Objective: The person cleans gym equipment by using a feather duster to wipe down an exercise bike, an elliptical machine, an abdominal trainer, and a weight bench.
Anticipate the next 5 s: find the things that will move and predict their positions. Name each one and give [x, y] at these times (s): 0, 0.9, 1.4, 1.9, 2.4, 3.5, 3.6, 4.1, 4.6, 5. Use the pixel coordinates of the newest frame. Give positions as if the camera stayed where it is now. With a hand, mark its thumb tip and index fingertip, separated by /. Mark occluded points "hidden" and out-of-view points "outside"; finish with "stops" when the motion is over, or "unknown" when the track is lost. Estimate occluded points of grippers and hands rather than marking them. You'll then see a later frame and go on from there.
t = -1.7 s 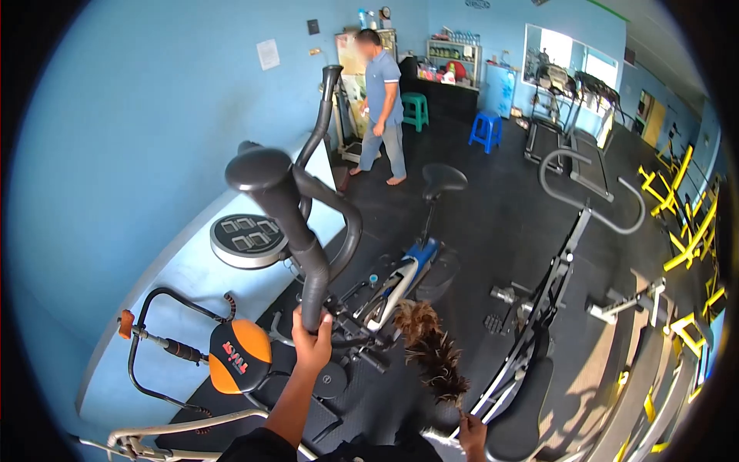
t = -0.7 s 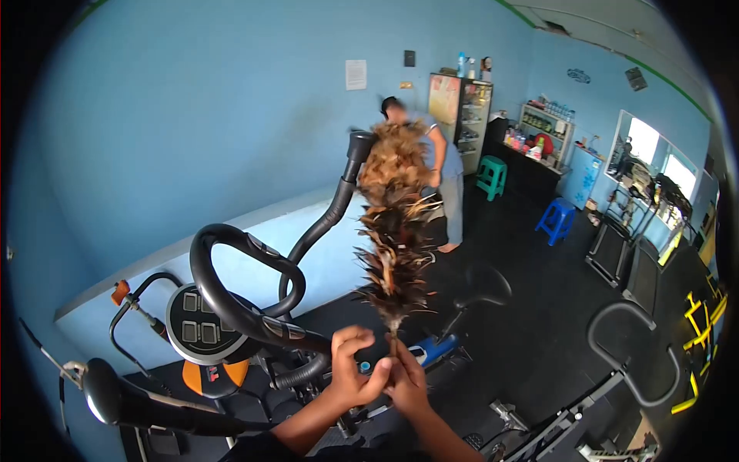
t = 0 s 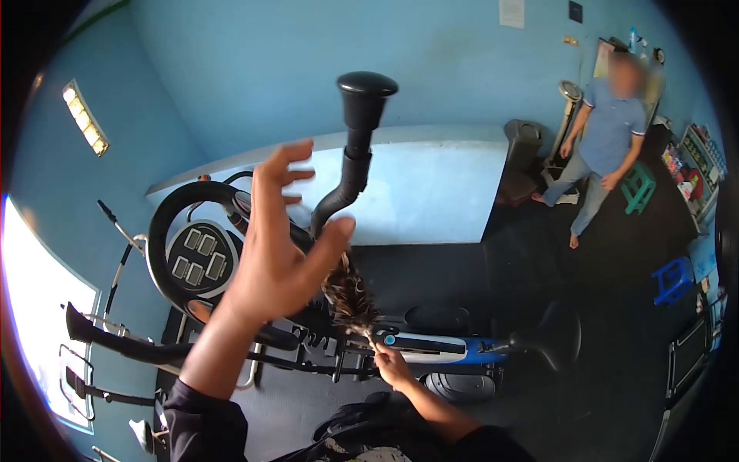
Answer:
brown feather duster: [348, 295] [371, 335] [334, 271] [365, 187] [316, 267] [286, 207] [309, 219] [339, 280] [325, 293] [299, 304]
left hand: [341, 224]/[300, 148] [379, 192]/[330, 145] [344, 358]/[321, 318] [343, 393]/[328, 349] [284, 381]/[257, 365] [237, 328]/[235, 305] [235, 329]/[236, 305] [233, 331]/[234, 307] [236, 330]/[236, 305] [241, 330]/[236, 305]
right hand: [376, 353]/[371, 342] [410, 370]/[408, 361] [406, 338]/[400, 318] [430, 379]/[431, 351] [380, 385]/[375, 360] [370, 311]/[361, 288] [386, 320]/[376, 304] [402, 356]/[395, 341] [415, 361]/[406, 347] [359, 371]/[348, 362]

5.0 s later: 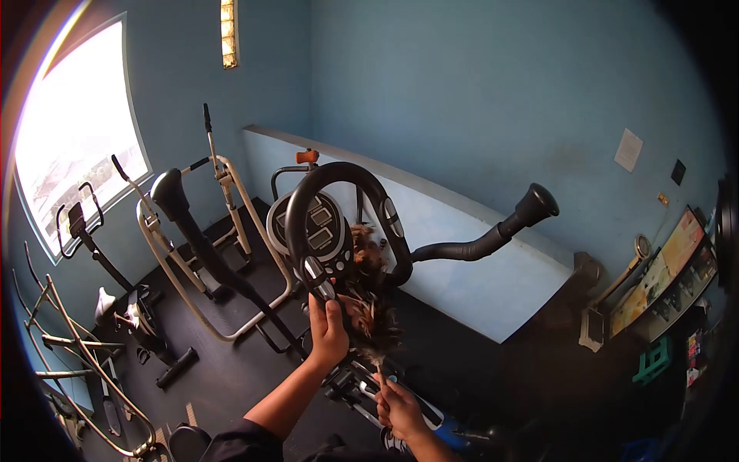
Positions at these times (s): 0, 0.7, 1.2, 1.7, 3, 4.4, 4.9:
brown feather duster: [369, 310] [361, 307] [377, 349] [393, 347] [341, 239] [347, 349] [363, 371]
left hand: [330, 303]/[332, 281] [296, 291]/[278, 265] [303, 321]/[300, 308] [266, 306]/[288, 294] [322, 270]/[320, 256] [349, 339]/[337, 322] [329, 337]/[315, 316]
right hand: [385, 387]/[377, 375] [420, 411]/[420, 391] [413, 420]/[413, 415] [403, 434]/[407, 431] [395, 324]/[393, 317] [388, 411]/[387, 412] [388, 434]/[388, 436]

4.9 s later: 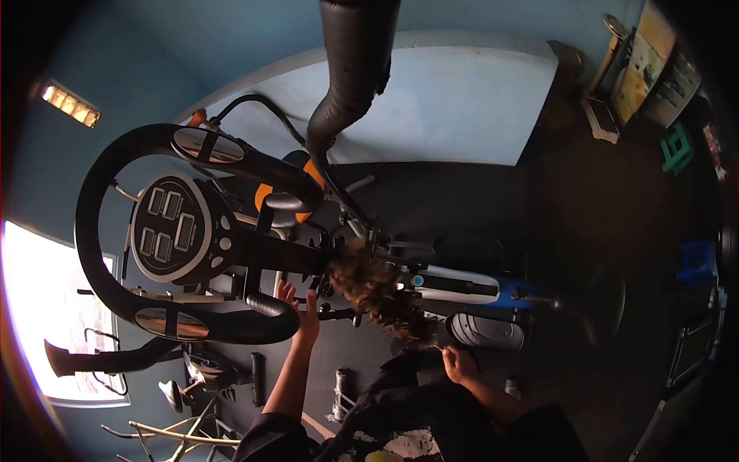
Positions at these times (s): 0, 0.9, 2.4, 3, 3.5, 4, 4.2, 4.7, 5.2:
brown feather duster: [379, 295] [399, 273] [495, 306] [543, 232] [509, 250] [452, 250] [447, 248] [481, 254] [543, 235]
left hand: [310, 294]/[281, 282] [330, 274]/[310, 260] [428, 291]/[434, 277] [443, 293]/[442, 278] stops
right hand: [443, 351]/[445, 351] [404, 340]/[405, 344] [489, 359]/[487, 360] [564, 272]/[562, 271] [540, 261]/[537, 263] [482, 266]/[476, 266] [464, 265]/[459, 267] [506, 259]/[500, 262] [591, 236]/[581, 238]

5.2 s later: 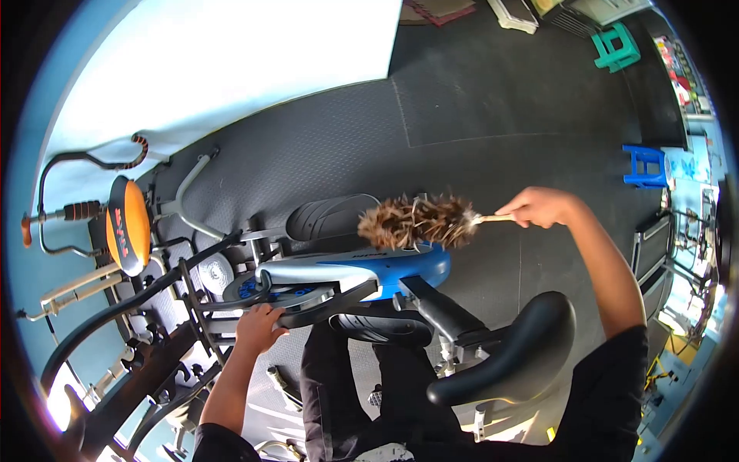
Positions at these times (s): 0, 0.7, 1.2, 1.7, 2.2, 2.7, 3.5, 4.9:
brown feather duster: [425, 222] [447, 239] [459, 247] [424, 289] [382, 333] [297, 325] [395, 397] [364, 184]
left hand: [287, 335]/[282, 312] [330, 312]/[318, 307] [332, 310]/[320, 306] [333, 310]/[320, 309] [332, 308]/[319, 302] [335, 310]/[320, 306] [331, 309]/[326, 305] [329, 307]/[318, 306]
right hand: [519, 219]/[499, 217] [492, 262]/[484, 257] [491, 287]/[486, 280] [415, 329]/[414, 325] [335, 353]/[356, 344] [274, 336]/[270, 335] [529, 427]/[517, 409] [427, 202]/[435, 203]

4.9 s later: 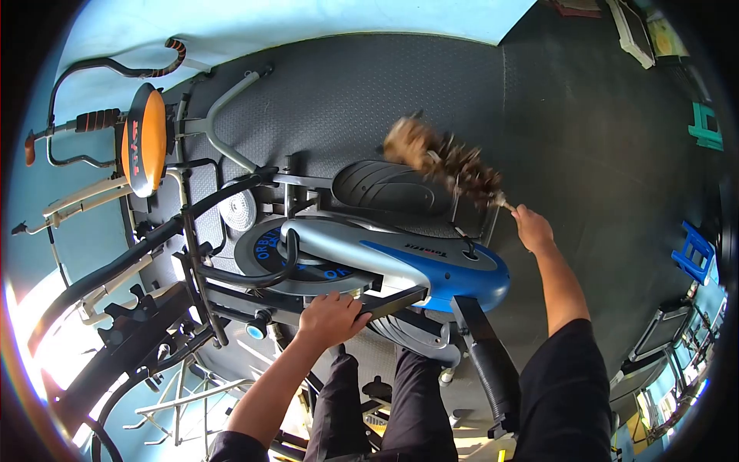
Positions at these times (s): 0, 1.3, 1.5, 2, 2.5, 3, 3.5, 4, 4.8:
brown feather duster: [448, 164] [396, 196] [461, 125] [459, 175] [409, 366] [373, 339] [410, 376] [368, 361] [376, 413]
left hand: [368, 317]/[352, 310] [368, 317]/[352, 311] [368, 318]/[353, 311] [364, 326]/[351, 312] [369, 343]/[366, 329] [366, 314]/[366, 292] [338, 300]/[337, 287] [325, 312]/[324, 300] [339, 367]/[344, 356]
right hand: [516, 216]/[522, 219] [476, 201]/[485, 202] [508, 188]/[513, 194] [399, 285]/[395, 286] [365, 412]/[359, 412] [368, 388]/[366, 389] [407, 422]/[406, 420] [384, 407]/[385, 406] [333, 441]/[333, 435]

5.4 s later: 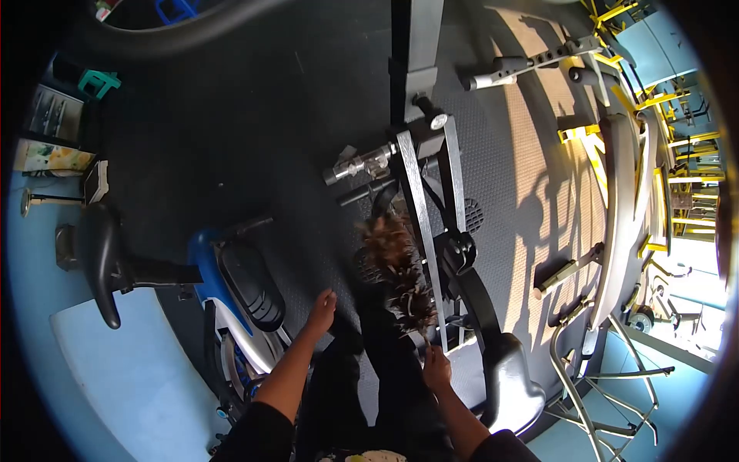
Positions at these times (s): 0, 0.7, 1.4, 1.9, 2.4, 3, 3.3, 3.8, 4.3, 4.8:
brown feather duster: [401, 275] [386, 272] [478, 288] [496, 240] [520, 263] [506, 276] [493, 233] [557, 281] [558, 292] [509, 400]
left hand: [332, 294]/[331, 291] [351, 273]/[349, 273] [391, 319]/[389, 298] [470, 273]/[476, 264] [499, 250]/[503, 243] [487, 237]/[482, 219] [487, 250]/[480, 235] [504, 269]/[507, 255] [480, 278]/[489, 264] [491, 342]/[507, 325]
right hand: [425, 351]/[427, 350] [423, 337]/[424, 337] [520, 395]/[521, 392] [523, 292]/[523, 299] [527, 312]/[524, 320] [527, 323]/[528, 328] [519, 284]/[519, 289] [578, 337]/[578, 344] [522, 397]/[514, 400] [448, 454]/[435, 457]

